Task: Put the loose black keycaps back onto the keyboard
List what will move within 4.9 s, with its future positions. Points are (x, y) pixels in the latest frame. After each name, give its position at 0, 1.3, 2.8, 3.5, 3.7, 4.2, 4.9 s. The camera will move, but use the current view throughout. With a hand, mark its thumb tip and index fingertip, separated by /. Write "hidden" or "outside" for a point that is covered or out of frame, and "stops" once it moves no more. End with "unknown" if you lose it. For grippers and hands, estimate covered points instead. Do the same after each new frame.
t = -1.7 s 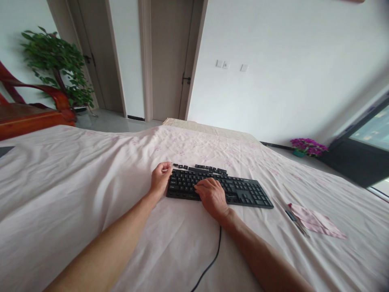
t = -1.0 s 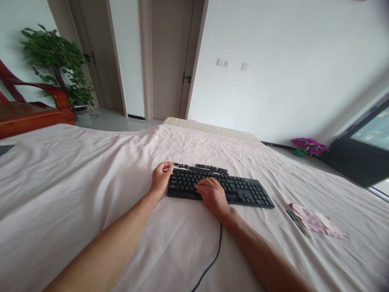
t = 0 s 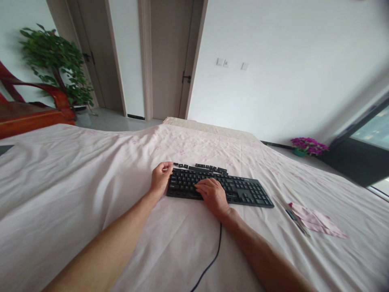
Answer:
left hand: (174, 166)/(173, 165) (197, 184)/(196, 179) (201, 184)/(200, 182) (201, 184)/(201, 180) (201, 183)/(201, 179) (201, 183)/(203, 176) (176, 168)/(175, 165)
right hand: (198, 189)/(195, 187) (202, 184)/(198, 183) (207, 187)/(205, 186) (203, 188)/(203, 183) (204, 186)/(202, 182) (205, 182)/(201, 179) (198, 190)/(195, 187)

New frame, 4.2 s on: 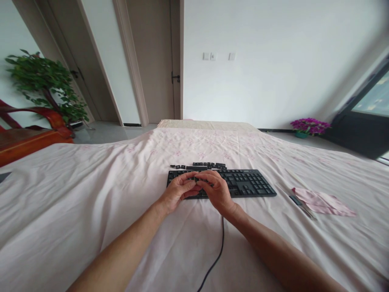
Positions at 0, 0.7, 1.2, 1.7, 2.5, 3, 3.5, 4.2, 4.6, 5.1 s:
black keycap: (196, 179) (195, 188) (194, 189) (194, 190) (194, 189) hidden hidden hidden hidden hidden
black keycap: (194, 164) (194, 164) (194, 164) (194, 164) (194, 164) (194, 164) (194, 164) (190, 160) (179, 168) (183, 172)
left hand: (195, 182)/(197, 174) (171, 171)/(170, 168) (171, 171)/(171, 168) (171, 172)/(171, 168) (170, 172)/(171, 169) (170, 172)/(171, 168) (170, 172)/(171, 169) (170, 170)/(171, 168) (176, 168)/(176, 170) (180, 171)/(181, 170)
right hand: (200, 181)/(195, 178) (195, 189)/(192, 186) (195, 189)/(192, 189) (195, 190)/(194, 191) (203, 192)/(192, 188) (212, 174)/(204, 170) (199, 162)/(197, 162) (191, 157)/(190, 159) (179, 166)/(179, 168) (185, 172)/(179, 169)

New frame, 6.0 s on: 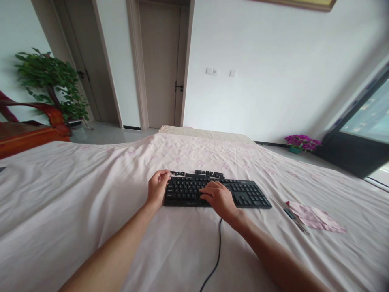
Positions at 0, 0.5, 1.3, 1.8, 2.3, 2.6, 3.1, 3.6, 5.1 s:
right hand: (202, 195)/(200, 191) (199, 198)/(197, 195) (198, 196)/(198, 198) (205, 198)/(197, 196) (201, 197)/(199, 199) (199, 196)/(199, 198) (200, 197)/(199, 200) (207, 204)/(197, 198) (197, 170)/(196, 171)

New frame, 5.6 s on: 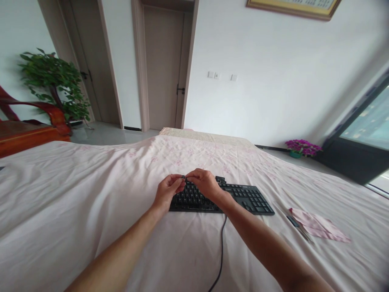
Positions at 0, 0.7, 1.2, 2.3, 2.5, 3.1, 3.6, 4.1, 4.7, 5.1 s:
black keycap: (184, 178) (191, 188) (198, 190) (206, 202) (206, 201) (206, 202) hidden hidden hidden hidden
left hand: (182, 180)/(181, 177) (191, 188)/(189, 187) (194, 189)/(194, 189) (173, 182)/(173, 178) (173, 183)/(173, 179) (174, 183)/(174, 180) stops
right hand: (190, 178)/(186, 178) (194, 190)/(190, 185) (202, 191)/(198, 188) (207, 203)/(204, 201) (206, 202)/(205, 201) (206, 203)/(207, 204) (213, 207)/(207, 204) (213, 207)/(206, 205) (215, 188)/(210, 184) (209, 171)/(207, 172)

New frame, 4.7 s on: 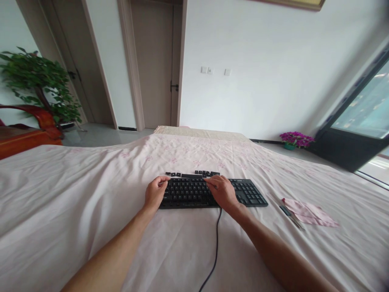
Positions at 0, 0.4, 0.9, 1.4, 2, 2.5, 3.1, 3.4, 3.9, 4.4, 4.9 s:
black keycap: (196, 172) (196, 172) (196, 171) (179, 176) (183, 181) (200, 181) (208, 195) (204, 197) (204, 198) hidden hidden
left hand: (168, 183)/(170, 180) (167, 183)/(170, 180) (167, 183)/(170, 180) (174, 177)/(174, 175) (180, 181)/(178, 178) (175, 176)/(177, 176) (166, 180)/(166, 177) stops
right hand: (209, 183)/(204, 180) (203, 167)/(201, 168) (197, 171)/(196, 171) (183, 177)/(181, 178) (184, 183)/(179, 178) (202, 182)/(198, 178) (209, 195)/(206, 192) (206, 199)/(203, 196) (205, 199)/(204, 199) (206, 199)/(204, 199) (212, 205)/(203, 199)

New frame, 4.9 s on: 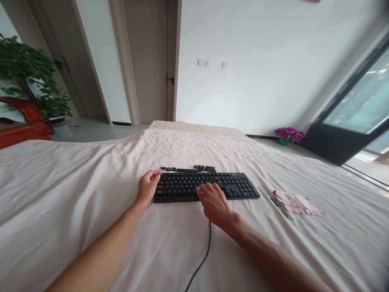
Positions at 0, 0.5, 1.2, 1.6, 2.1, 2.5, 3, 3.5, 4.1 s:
black keycap: (196, 167) (196, 167) (196, 167) (196, 167) (195, 166) (185, 165) (189, 188) (191, 189) (193, 187)
left hand: (162, 177)/(162, 174) (161, 176)/(162, 174) (160, 176)/(163, 174) (159, 176)/(162, 174) (159, 176)/(162, 174) (166, 173)/(166, 171) (190, 189)/(188, 188) stops
right hand: (206, 198)/(198, 193) (207, 192)/(199, 189) (211, 180)/(204, 176) (201, 165)/(200, 166) (195, 165)/(195, 166) (186, 164)/(184, 165) (192, 189)/(189, 192) (192, 195)/(190, 190) (197, 188)/(194, 187)

